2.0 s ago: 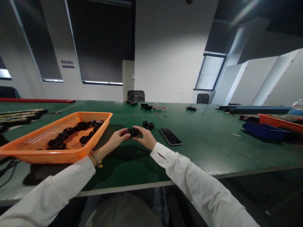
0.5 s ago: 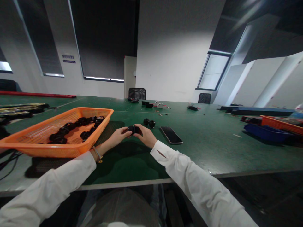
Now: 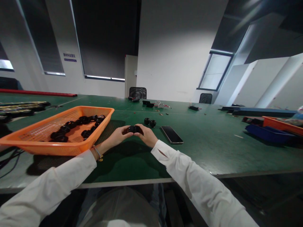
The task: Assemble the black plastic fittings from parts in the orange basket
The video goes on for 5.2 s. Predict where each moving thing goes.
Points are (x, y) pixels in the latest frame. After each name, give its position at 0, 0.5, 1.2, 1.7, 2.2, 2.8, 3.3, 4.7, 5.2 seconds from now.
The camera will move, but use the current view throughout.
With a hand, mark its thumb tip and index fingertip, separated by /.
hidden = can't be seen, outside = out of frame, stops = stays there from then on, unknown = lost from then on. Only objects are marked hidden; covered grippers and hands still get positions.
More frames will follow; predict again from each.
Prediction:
black plastic fitting: (133, 129) (132, 130) (133, 128) (134, 129) (134, 130) (136, 135) (134, 130) stops
left hand: (133, 133)/(135, 129) (132, 134)/(132, 126) (132, 131)/(132, 124) (132, 127)/(130, 136) (132, 130)/(132, 135) (138, 136)/(134, 140) (133, 128)/(132, 135) (133, 136)/(133, 131) (127, 121)/(133, 132)
right hand: (133, 134)/(133, 127) (134, 132)/(133, 127) (133, 131)/(133, 125) (133, 134)/(132, 126) (133, 133)/(132, 128) (137, 127)/(134, 132) (133, 133)/(132, 128) (133, 130)/(133, 134) (136, 123)/(135, 127)

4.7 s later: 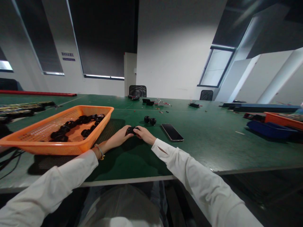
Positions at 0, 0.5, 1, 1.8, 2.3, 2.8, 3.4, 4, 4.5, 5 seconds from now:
left hand: (133, 134)/(133, 129) (127, 120)/(133, 131) (126, 123)/(129, 127) (127, 122)/(132, 127) (126, 123)/(129, 126) (126, 122)/(129, 124) (126, 123)/(132, 130) (125, 123)/(129, 126) (127, 123)/(129, 126) (130, 123)/(131, 126)
right hand: (133, 129)/(133, 132) (136, 121)/(135, 125) (137, 121)/(134, 126) (134, 123)/(134, 124) (134, 121)/(132, 123) (136, 121)/(133, 127) (133, 124)/(133, 124) (135, 121)/(132, 126) (135, 122)/(133, 127) (135, 124)/(132, 128)

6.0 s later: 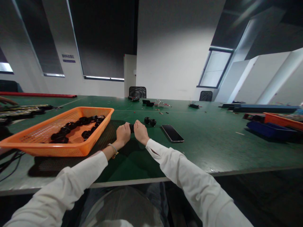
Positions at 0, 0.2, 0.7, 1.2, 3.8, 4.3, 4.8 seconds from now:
black plastic fitting: (132, 128) (133, 129) (133, 127) (134, 127) (160, 120) stops
left hand: (127, 124)/(130, 128) (129, 124)/(130, 127) (129, 123)/(132, 126) (131, 123)/(130, 124) (89, 114)/(86, 111) (89, 111)/(88, 112) (101, 115)/(95, 116)
right hand: (136, 123)/(133, 127) (136, 124)/(134, 129) (136, 121)/(134, 127) (133, 130)/(131, 124) (149, 126)/(150, 119) stops

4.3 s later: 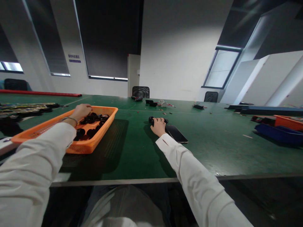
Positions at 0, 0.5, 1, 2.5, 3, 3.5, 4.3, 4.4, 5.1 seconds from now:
black plastic fitting body: hidden hidden (101, 110) (138, 123) (142, 127) (142, 125) (139, 126) (139, 126) (139, 128)
small black plastic fitting part: hidden hidden hidden (129, 125) (130, 126) (132, 125) (134, 125) stops
left hand: (94, 109)/(93, 111) (105, 114)/(99, 114) (105, 106)/(100, 108) (132, 128)/(128, 123) (132, 127)/(132, 124) (133, 127)/(134, 122) (135, 127)/(135, 123) (135, 127)/(135, 124) (135, 130)/(135, 126)
right hand: (153, 126)/(153, 119) (153, 126)/(153, 120) (152, 125)/(152, 119) (135, 127)/(137, 122) (139, 131)/(141, 128) (140, 130)/(140, 123) (137, 130)/(138, 123) (137, 130)/(137, 124) (139, 132)/(138, 126)

